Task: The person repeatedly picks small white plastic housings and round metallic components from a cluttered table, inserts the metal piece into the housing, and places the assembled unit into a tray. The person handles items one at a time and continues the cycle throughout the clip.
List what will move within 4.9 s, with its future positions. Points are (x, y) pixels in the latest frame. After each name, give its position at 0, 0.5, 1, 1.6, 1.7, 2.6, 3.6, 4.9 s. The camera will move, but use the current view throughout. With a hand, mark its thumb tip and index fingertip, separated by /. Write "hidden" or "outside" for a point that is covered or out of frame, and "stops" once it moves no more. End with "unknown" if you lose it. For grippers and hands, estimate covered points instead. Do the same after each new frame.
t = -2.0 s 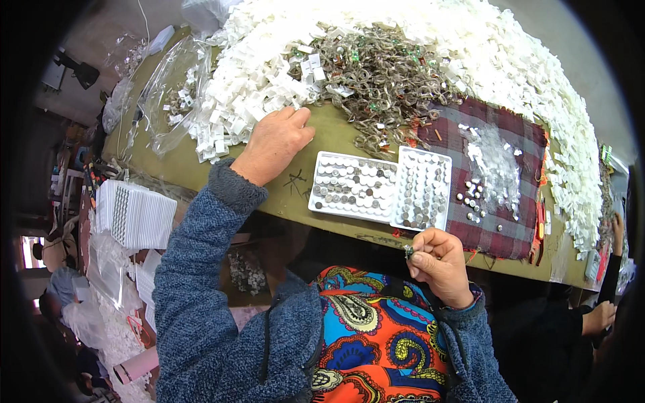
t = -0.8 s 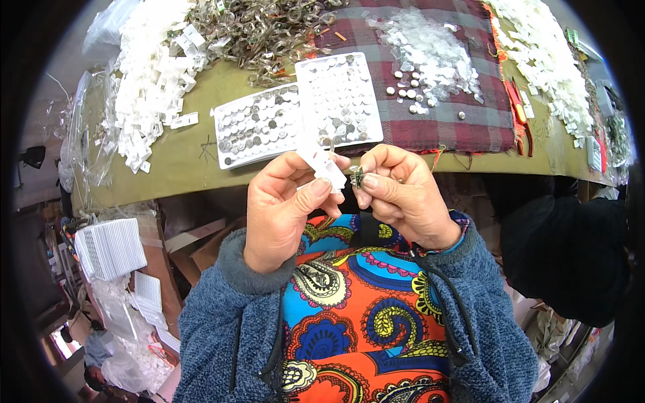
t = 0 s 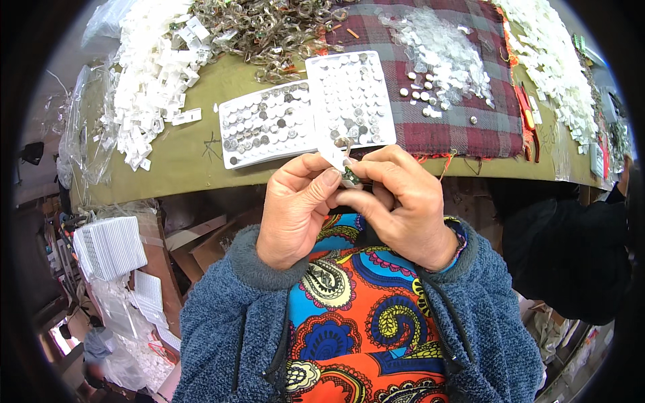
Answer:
white hinged plastic housing: (336, 161) (332, 167) (337, 184) (336, 172) (345, 174) (379, 181) (395, 205) (330, 212)
coiled light wire with green circuit board: (350, 175) (351, 175) (364, 188) (377, 191) (382, 194) (393, 203) (399, 227) hidden
left hand: (330, 169)/(340, 156) (347, 179)/(343, 158) (354, 191)/(343, 172) (334, 176)/(349, 165) (331, 173)/(359, 167) (374, 195)/(381, 185) (386, 215)/(394, 208) (328, 235)/(339, 217)
right hand: (350, 191)/(355, 172) (360, 193)/(366, 180) (372, 186)/(376, 185) (367, 190)/(368, 185) (371, 199)/(373, 196) (420, 159)/(425, 156) (466, 136)/(472, 130) (465, 92)/(465, 81)

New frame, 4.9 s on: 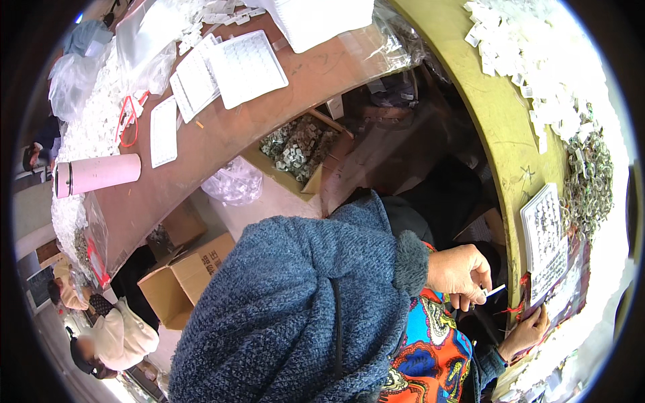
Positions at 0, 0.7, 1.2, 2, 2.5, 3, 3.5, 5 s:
white hinged plastic housing: (493, 292) (493, 285) (491, 286) (514, 308) (515, 306) (514, 299) (492, 304) (506, 290)
silver button cell battery: (547, 313) (547, 313) (547, 313) (547, 313) (547, 313) (547, 313) (549, 298) hidden
left hand: (482, 302)/(484, 295) (481, 296)/(483, 290) (482, 292)/(481, 287) (513, 307)/(510, 309) (509, 308)/(510, 309) (504, 304)/(504, 302) (490, 310)/(487, 308) (503, 294)/(503, 297)
right hand: (541, 310)/(545, 306) (540, 310)/(542, 309) (536, 304)/(533, 304) (519, 315)/(524, 315) (505, 326)/(518, 321) (504, 318)/(519, 315) (539, 298)/(546, 295) (553, 304)/(556, 300)

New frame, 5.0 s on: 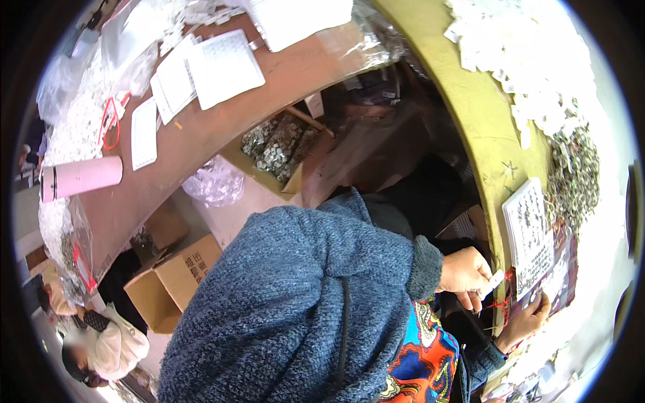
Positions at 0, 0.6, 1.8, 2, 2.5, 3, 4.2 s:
white hinged plastic housing: (491, 285) (488, 282) (500, 274) (498, 276) (493, 278) (479, 285) (493, 320)
left hand: (488, 290)/(489, 292) (479, 291)/(481, 286) (494, 287)/(495, 286) (483, 291)/(482, 289) (478, 287)/(479, 285) (486, 277)/(480, 286) (500, 314)/(495, 316)
right hand: (541, 298)/(543, 294) (484, 296)/(491, 294) (521, 292)/(513, 276) (504, 281)/(502, 272) (492, 277)/(492, 278) (465, 296)/(488, 289) (522, 318)/(525, 319)

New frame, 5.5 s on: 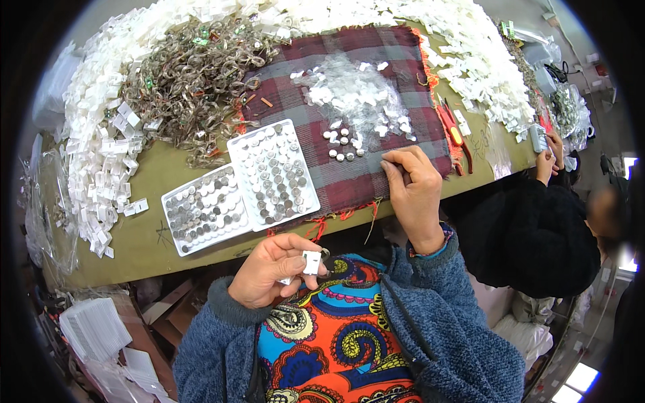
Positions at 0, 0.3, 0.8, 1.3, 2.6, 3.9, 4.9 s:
white hinged plastic housing: (311, 263) (313, 257) (333, 243) (317, 247) (300, 265) hidden hidden
white hinged plastic housing: (285, 280) (288, 277) hidden hidden (281, 293) (149, 201) (143, 237)
left hand: (301, 257)/(316, 250) (301, 252)/(316, 244) (325, 241)/(337, 235) (306, 246)/(319, 237) (291, 263)/(301, 253) (144, 208)/(140, 206) (148, 239)/(150, 226)
right hand: (384, 164)/(386, 158) (366, 175)/(366, 168) (367, 163)/(367, 160) (365, 177)/(358, 168) (321, 257)/(315, 254) (356, 199)/(356, 196) (228, 137)/(230, 131)

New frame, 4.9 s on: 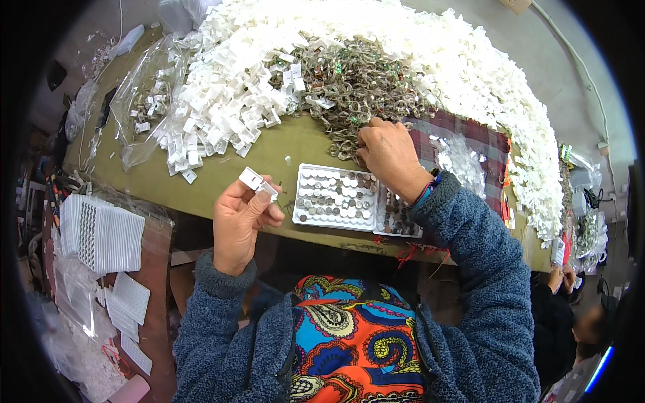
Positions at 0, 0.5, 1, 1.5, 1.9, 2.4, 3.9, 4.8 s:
white hinged plastic housing: (258, 184) (290, 145) (357, 103) (409, 91) (464, 143) (456, 235) (410, 237) (405, 235)
coiled light wire with green circuit board: hidden (371, 127) (385, 101) (414, 100) (460, 123) (470, 218) (419, 250) (412, 251)
left hand: (266, 189)/(269, 180) (298, 153)/(301, 145) (368, 112)/(367, 115) (412, 108)/(413, 103) (452, 153)/(458, 144) (446, 249)/(459, 235) (410, 244)/(413, 239) (406, 249)/(407, 239)
right hand: (364, 151)/(367, 148) (375, 134)/(376, 123) (391, 104)/(384, 96) (416, 93)/(411, 88) (459, 128)/(453, 125) (472, 219)/(469, 214) (424, 249)/(418, 248) (409, 260)/(421, 245)

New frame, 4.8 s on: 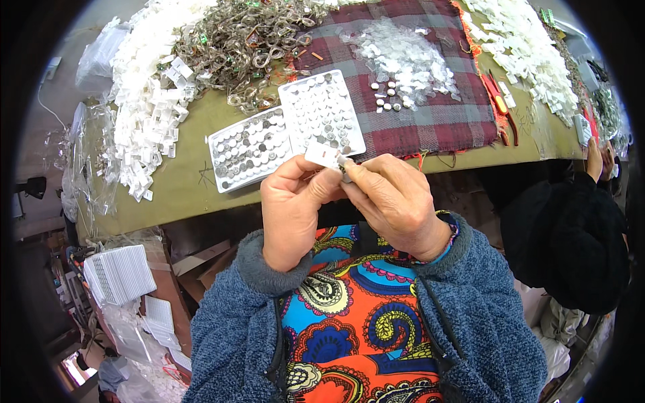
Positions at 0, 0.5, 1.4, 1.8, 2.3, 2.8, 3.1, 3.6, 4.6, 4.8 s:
white hinged plastic housing: (326, 157) (328, 184) (321, 188) (324, 187) (342, 177) (344, 183) (346, 181) (342, 179) (340, 179) (335, 166)
coiled light wire with green circuit board: (345, 173) (343, 193) (359, 200) (362, 196) (350, 204) hidden hidden hidden hidden hidden
left hand: (333, 174)/(336, 161) (347, 204)/(337, 183) (342, 201)/(327, 185) (343, 196)/(331, 181) (340, 198)/(350, 181) (340, 200)/(348, 184) (340, 197)/(348, 182) (329, 191)/(344, 178) (331, 197)/(346, 183) (332, 180)/(344, 169)
right hand: (350, 186)/(347, 162) (361, 209)/(344, 189) (360, 206)/(364, 199) (356, 200)/(361, 197) (358, 201)/(363, 196) (364, 168)/(365, 162) (357, 154)/(360, 146) (362, 152)/(350, 138) (351, 208)/(336, 190) (353, 206)/(339, 177)

